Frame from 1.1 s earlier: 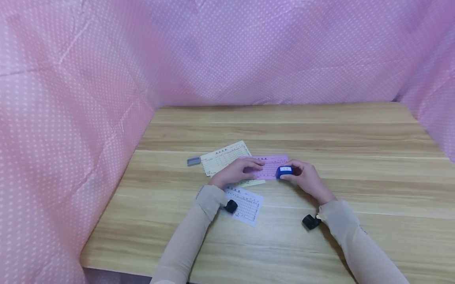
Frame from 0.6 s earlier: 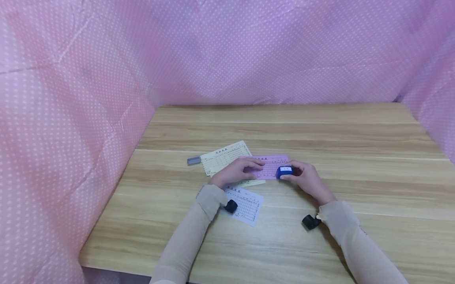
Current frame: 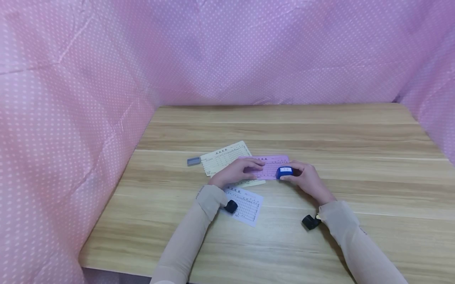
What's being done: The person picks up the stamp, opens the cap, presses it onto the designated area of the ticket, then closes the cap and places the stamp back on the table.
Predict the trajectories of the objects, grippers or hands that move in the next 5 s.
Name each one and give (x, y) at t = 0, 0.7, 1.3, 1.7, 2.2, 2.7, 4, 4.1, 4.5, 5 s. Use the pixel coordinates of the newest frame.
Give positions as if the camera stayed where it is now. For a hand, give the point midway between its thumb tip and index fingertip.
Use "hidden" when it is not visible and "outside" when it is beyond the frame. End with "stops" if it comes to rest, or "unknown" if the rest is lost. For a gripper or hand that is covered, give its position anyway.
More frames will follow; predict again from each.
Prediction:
blue stamp: (284, 172) (285, 172) (285, 172) (285, 171) (289, 167) (291, 165) stops
right hand: (281, 173) (281, 173) (282, 173) (282, 172) (286, 165) (289, 161) stops

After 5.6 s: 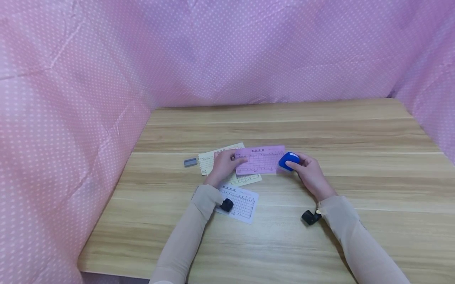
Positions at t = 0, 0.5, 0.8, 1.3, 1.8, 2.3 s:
pink ticket: (260, 160) (261, 159) (261, 158) (261, 158) (260, 155) (255, 150)
left hand: (245, 159) (245, 159) (245, 158) (244, 158) (244, 155) (239, 149)

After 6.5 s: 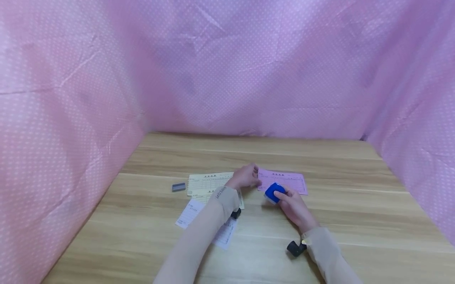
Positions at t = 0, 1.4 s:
left hand: (259, 178) (199, 185)

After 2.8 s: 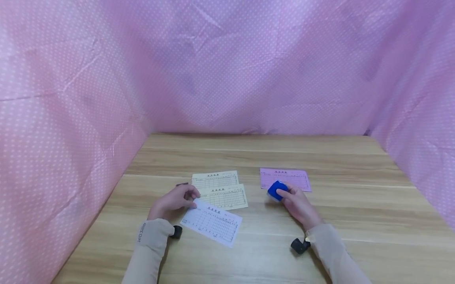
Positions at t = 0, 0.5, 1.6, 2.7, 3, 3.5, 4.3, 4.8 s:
white ticket: (212, 222) (212, 224) (214, 223) (218, 205) (223, 201) (239, 202) (249, 209) (251, 210)
left hand: (195, 204) (194, 206) (194, 209) (196, 201) (200, 199) (213, 201) (225, 205) (228, 207)

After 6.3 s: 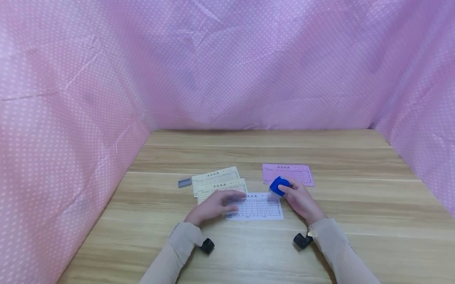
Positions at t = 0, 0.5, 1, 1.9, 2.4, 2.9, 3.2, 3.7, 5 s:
blue stamp: (279, 186) (280, 191) (282, 201) (277, 207) (275, 209) stops
right hand: (278, 184) (279, 188) (279, 198) (272, 207) (269, 211) (268, 213) stops

